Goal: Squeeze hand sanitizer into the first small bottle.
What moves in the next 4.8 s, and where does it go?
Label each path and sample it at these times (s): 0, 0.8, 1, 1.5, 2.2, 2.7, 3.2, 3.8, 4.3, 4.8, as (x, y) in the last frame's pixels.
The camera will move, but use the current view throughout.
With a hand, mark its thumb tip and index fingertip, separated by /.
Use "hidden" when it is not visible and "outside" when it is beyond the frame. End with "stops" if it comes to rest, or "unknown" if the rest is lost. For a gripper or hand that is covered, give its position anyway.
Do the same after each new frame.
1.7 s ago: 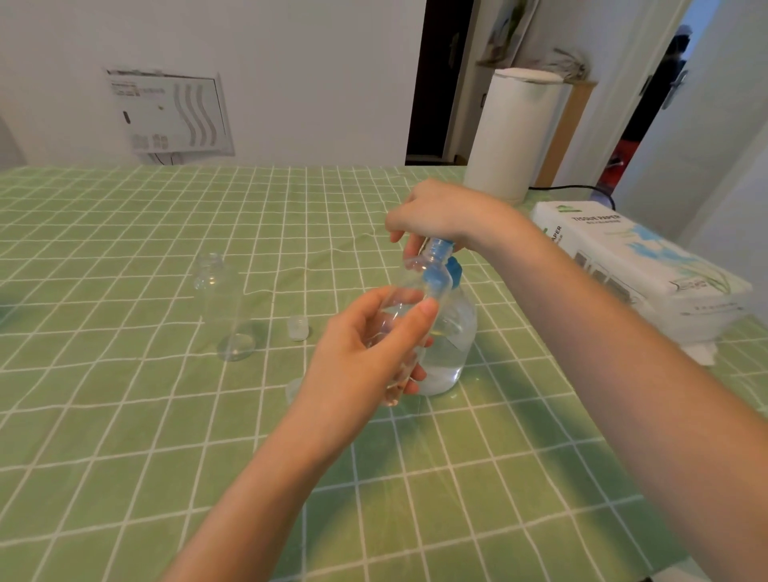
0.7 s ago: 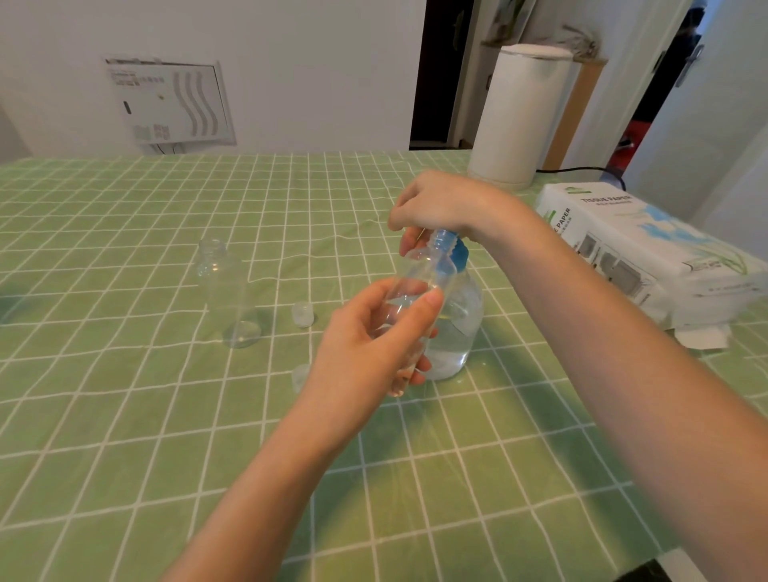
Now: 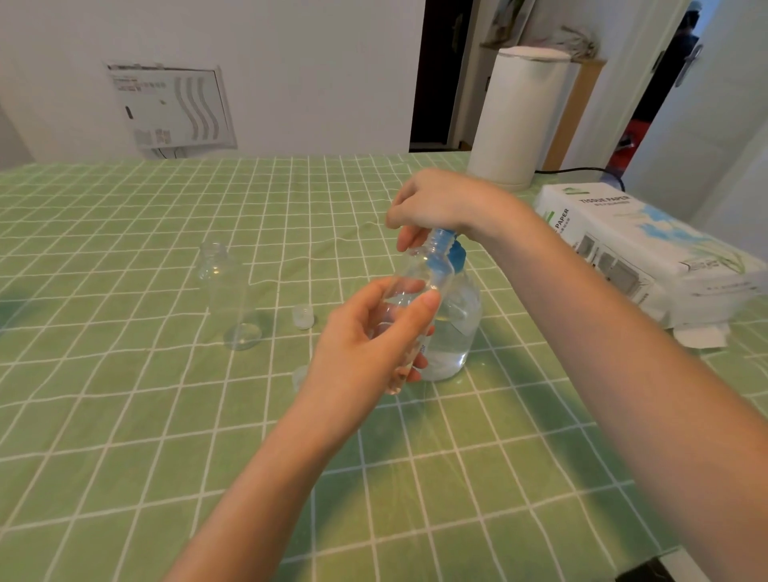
right hand: (385, 221)/(390, 224) (372, 182)/(382, 207) (361, 176)/(380, 214) (367, 190)/(383, 222) (372, 201)/(384, 220) (375, 217)/(384, 230) (378, 195)/(381, 208) (372, 224)/(383, 233) (372, 206)/(380, 213) (370, 225)/(384, 231)

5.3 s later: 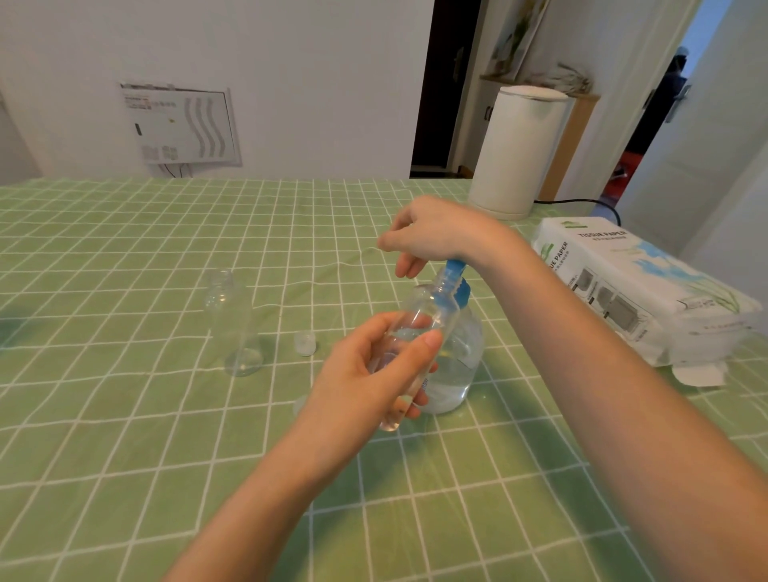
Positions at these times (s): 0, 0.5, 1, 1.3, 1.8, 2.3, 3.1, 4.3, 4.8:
right hand: (378, 240)/(387, 249) (379, 238)/(384, 249) (379, 252)/(385, 261) (379, 240)/(383, 250) (378, 252)/(385, 260) (384, 225)/(385, 235) (393, 259)/(391, 275) (391, 265)/(392, 270) (392, 251)/(396, 256)

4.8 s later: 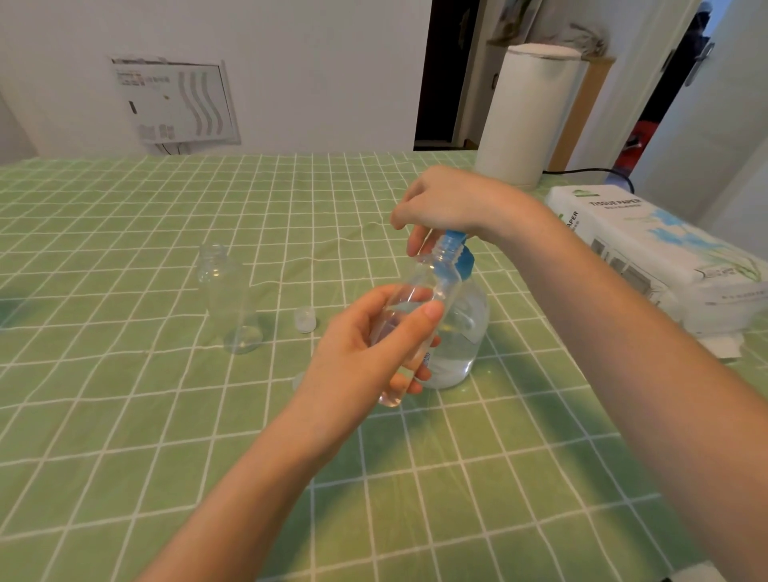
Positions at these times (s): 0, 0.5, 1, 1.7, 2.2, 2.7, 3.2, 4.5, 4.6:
right hand: (391, 221)/(397, 227) (389, 240)/(394, 243) (388, 225)/(393, 229) (389, 218)/(397, 221) (389, 232)/(395, 232) (387, 213)/(397, 216) (389, 237)/(395, 237) (393, 218)/(398, 220) (394, 222)/(400, 221)

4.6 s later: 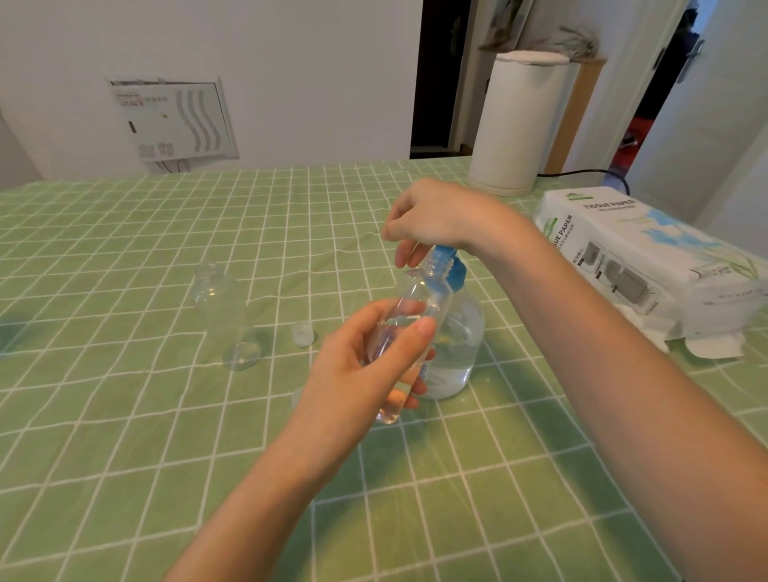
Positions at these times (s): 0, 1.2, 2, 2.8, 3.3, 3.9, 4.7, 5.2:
left hand: (434, 330)/(440, 306) (436, 332)/(441, 312) (434, 326)/(442, 305) (435, 329)/(440, 308) (438, 314)/(439, 303) (446, 325)/(441, 312) (437, 334)/(441, 312) (434, 328)/(441, 306)
right hand: (387, 234)/(393, 232) (385, 244)/(392, 246) (369, 155)/(378, 207) (351, 198)/(378, 241) (352, 185)/(376, 228) (351, 206)/(375, 231) (362, 221)/(375, 238) (365, 208)/(374, 224)

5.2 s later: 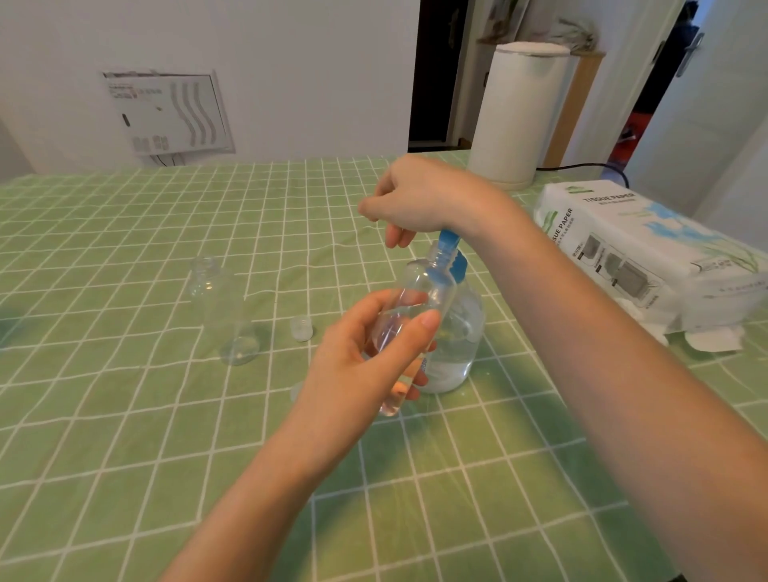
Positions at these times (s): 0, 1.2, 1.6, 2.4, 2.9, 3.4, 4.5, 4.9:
right hand: (364, 200)/(373, 217) (366, 219)/(376, 233) (366, 200)/(372, 215) (362, 211)/(371, 224) (365, 225)/(374, 237) (363, 203)/(369, 218) (363, 215)/(372, 230) (364, 209)/(373, 226)

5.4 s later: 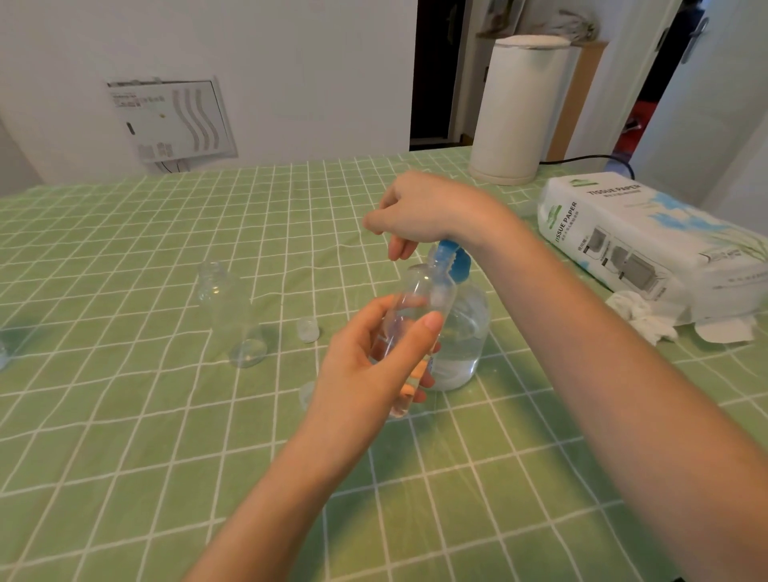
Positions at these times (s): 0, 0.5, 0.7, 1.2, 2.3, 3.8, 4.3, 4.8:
left hand: (449, 307)/(443, 299) (446, 307)/(442, 295) (449, 308)/(444, 296) (448, 319)/(445, 297) (446, 303)/(443, 291) (443, 327)/(443, 299) (439, 322)/(444, 292) (451, 312)/(446, 295)
right hand: (366, 217)/(378, 231) (365, 211)/(374, 224) (364, 210)/(374, 226) (367, 210)/(375, 224) (364, 203)/(371, 216) (367, 219)/(376, 233) (364, 201)/(370, 218) (368, 206)/(372, 222)

